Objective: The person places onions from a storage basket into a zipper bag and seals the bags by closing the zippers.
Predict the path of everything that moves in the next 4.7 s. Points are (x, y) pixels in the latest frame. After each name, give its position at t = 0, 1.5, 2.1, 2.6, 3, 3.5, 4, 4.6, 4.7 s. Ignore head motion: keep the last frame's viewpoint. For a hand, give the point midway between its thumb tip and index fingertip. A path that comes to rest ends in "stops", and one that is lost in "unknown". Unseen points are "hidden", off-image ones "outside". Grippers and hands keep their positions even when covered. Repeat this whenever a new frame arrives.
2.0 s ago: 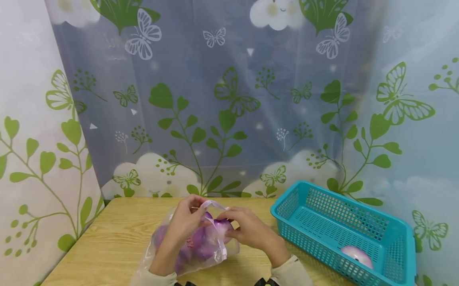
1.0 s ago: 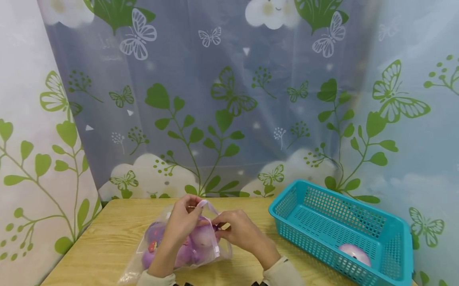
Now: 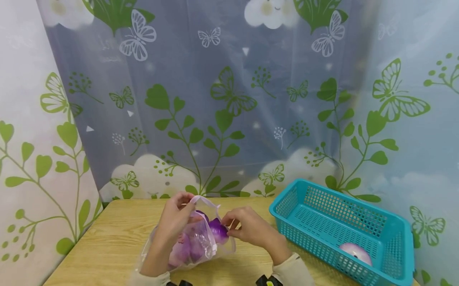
pale purple onion: (355, 256) (355, 256) (355, 256) (359, 257) (357, 256) (357, 253) (349, 238) (324, 210) (319, 208)
right hand: (225, 226) (311, 217) (334, 230) (335, 237) (340, 245) (343, 247) (336, 226) (313, 202) (309, 201)

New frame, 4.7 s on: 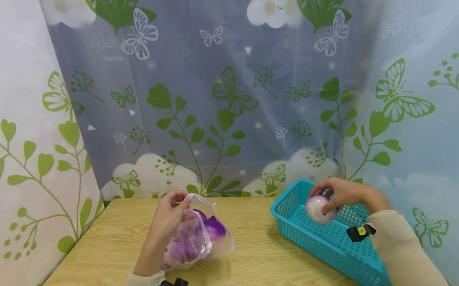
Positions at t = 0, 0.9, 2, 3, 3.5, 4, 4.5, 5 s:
clear zipper bag of onions: (193, 237) (192, 237) (182, 238) (187, 236) (189, 236) (188, 235) (203, 228) (205, 222)
pale purple onion: (321, 209) (255, 209) (209, 213) (198, 229) (202, 233) (193, 225) (206, 211) (203, 206)
dark purple onion: (215, 230) (215, 230) (192, 234) hidden hidden hidden hidden hidden
left hand: (193, 196) (193, 195) (192, 195) (185, 191) (186, 192) (180, 187) (180, 190) (182, 193)
right hand: (310, 201) (251, 203) (209, 203) (205, 203) (210, 202) (218, 188) (231, 178) (232, 178)

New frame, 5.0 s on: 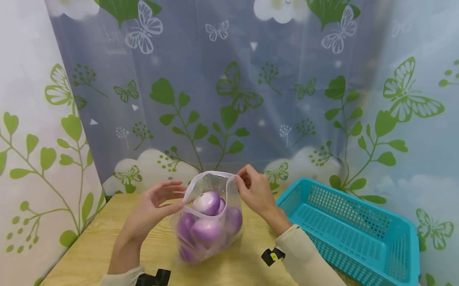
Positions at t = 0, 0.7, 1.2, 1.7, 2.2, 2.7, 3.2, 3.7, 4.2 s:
clear zipper bag of onions: (208, 220) (210, 213) (211, 215) (215, 217) (214, 221) (217, 224) (217, 220) (210, 222) (210, 225)
pale purple onion: (207, 204) (207, 198) (208, 191) (210, 198) (211, 201) (220, 201) (226, 196) (223, 208) (224, 210)
left hand: (185, 190) (180, 189) (169, 182) (179, 186) (191, 191) (183, 189) (176, 187) (181, 187) (187, 188)
right hand: (236, 176) (231, 175) (249, 171) (247, 178) (232, 184) (244, 180) (249, 182) (226, 169) (183, 185)

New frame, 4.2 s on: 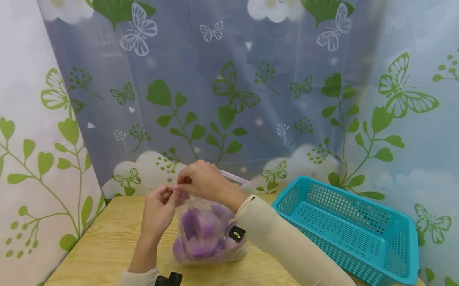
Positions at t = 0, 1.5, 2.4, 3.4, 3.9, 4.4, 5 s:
clear zipper bag of onions: (208, 225) (195, 222) (209, 228) (210, 235) stops
pale purple onion: (222, 210) (213, 202) (222, 207) stops
left hand: (184, 189) (153, 188) (173, 193) (192, 207) (198, 205) (197, 210) (202, 216)
right hand: (180, 186) (238, 180) (241, 181) (228, 204) (218, 217) (221, 219) (223, 218)

